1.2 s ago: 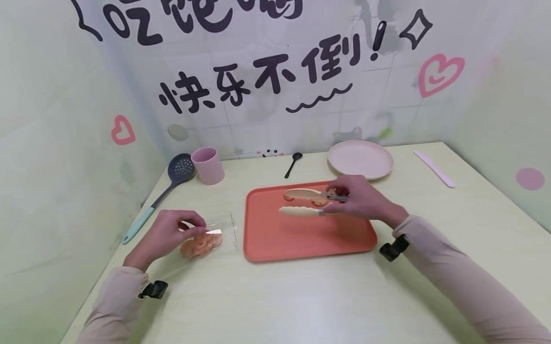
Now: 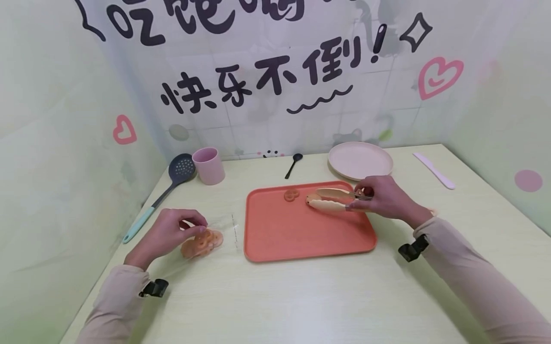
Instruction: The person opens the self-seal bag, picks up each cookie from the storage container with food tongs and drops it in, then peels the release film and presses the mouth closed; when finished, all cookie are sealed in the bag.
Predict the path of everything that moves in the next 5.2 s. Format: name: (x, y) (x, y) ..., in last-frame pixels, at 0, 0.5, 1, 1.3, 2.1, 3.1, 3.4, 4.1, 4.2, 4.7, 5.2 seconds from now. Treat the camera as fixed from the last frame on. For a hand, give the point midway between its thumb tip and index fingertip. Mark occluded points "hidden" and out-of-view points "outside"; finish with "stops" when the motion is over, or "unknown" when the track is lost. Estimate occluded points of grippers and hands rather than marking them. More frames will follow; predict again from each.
beige food tongs: (366, 201) (329, 208) (286, 220) (277, 224) (260, 228) (306, 206) (333, 198) (332, 198) (331, 198) (323, 199) (310, 204)
round chocolate chip cookie: (313, 200) (280, 208) (236, 226) (229, 232) hidden (211, 237) stops
pretzel-shaped cookie: (292, 195) (292, 195) (292, 195) (292, 195) (292, 195) (292, 195) (292, 195) (292, 195) (288, 195) (274, 202) (271, 202)
right hand: (354, 205) (322, 212) (279, 223) (269, 228) (253, 232) (297, 208) (325, 200) (325, 198) (324, 200) (317, 201) (304, 206)

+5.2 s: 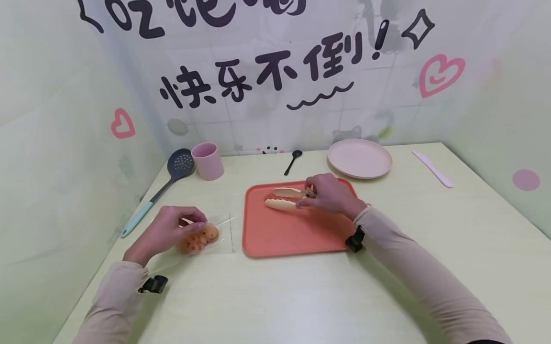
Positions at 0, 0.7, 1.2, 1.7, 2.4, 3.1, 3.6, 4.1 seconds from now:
beige food tongs: (310, 201) (301, 205) (286, 214) (266, 224) (258, 229) (265, 221) (262, 208) (263, 211)
pretzel-shaped cookie: (270, 199) (256, 207) (236, 220) (216, 231) (225, 234) (234, 237) (234, 237) (223, 229)
right hand: (304, 202) (292, 210) (279, 217) (260, 226) (251, 228) (257, 228) (254, 219) (253, 221)

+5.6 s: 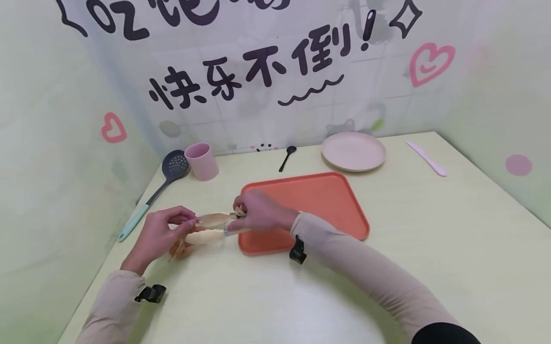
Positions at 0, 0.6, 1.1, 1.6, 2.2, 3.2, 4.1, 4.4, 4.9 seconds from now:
beige food tongs: (238, 223) (295, 206) (384, 194) (406, 195) (407, 199) stops
clear self-seal bag with cookies: (197, 240) (198, 238) (198, 238) (198, 236) (198, 236) (200, 236) (208, 226) (209, 224) (212, 220)
left hand: (196, 224) (198, 228) (200, 228) (196, 216) (217, 215) (214, 213) (215, 201) (218, 196) (218, 193)
right hand: (235, 227) (288, 207) (381, 193) (408, 194) (382, 183) (222, 219) (222, 199) (217, 193) (217, 191)

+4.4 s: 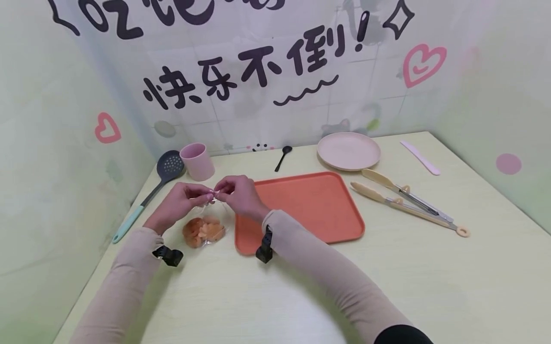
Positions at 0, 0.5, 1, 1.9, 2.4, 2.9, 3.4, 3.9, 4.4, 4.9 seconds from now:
clear self-seal bag with cookies: (205, 225) (208, 221) (211, 221) (211, 223) (211, 224) (192, 209) (197, 204) (218, 195) (230, 197) (248, 196)
thin release film strip: hidden hidden hidden hidden (224, 192) (321, 155) (338, 170) (354, 185) hidden hidden
left hand: (214, 196) (215, 193) (214, 193) (218, 196) (217, 196) (173, 181) (176, 167) (199, 156) (216, 157) (234, 150)
right hand: (213, 193) (213, 192) (215, 193) (217, 191) (228, 184) (322, 145) (391, 181) (362, 194) (350, 173) (283, 182)

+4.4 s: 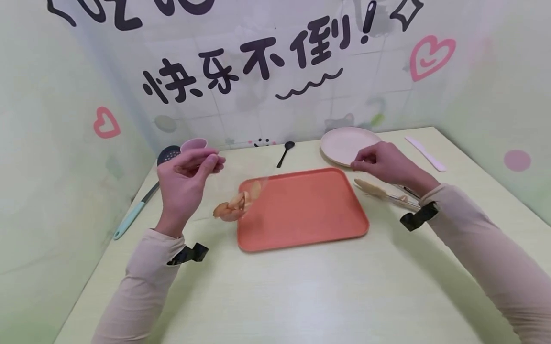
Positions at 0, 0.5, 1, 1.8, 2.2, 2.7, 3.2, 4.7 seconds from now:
clear self-seal bag with cookies: (232, 195) (251, 194) (259, 190) (281, 182) (280, 177) (280, 199) (281, 207) (249, 204)
left hand: (218, 154) (236, 148) (249, 144) (240, 150) (244, 153) (240, 173) (241, 186) (216, 181)
right hand: (354, 170) (286, 179) (288, 170) (297, 141) (306, 137) (314, 161) (319, 184) (290, 187)

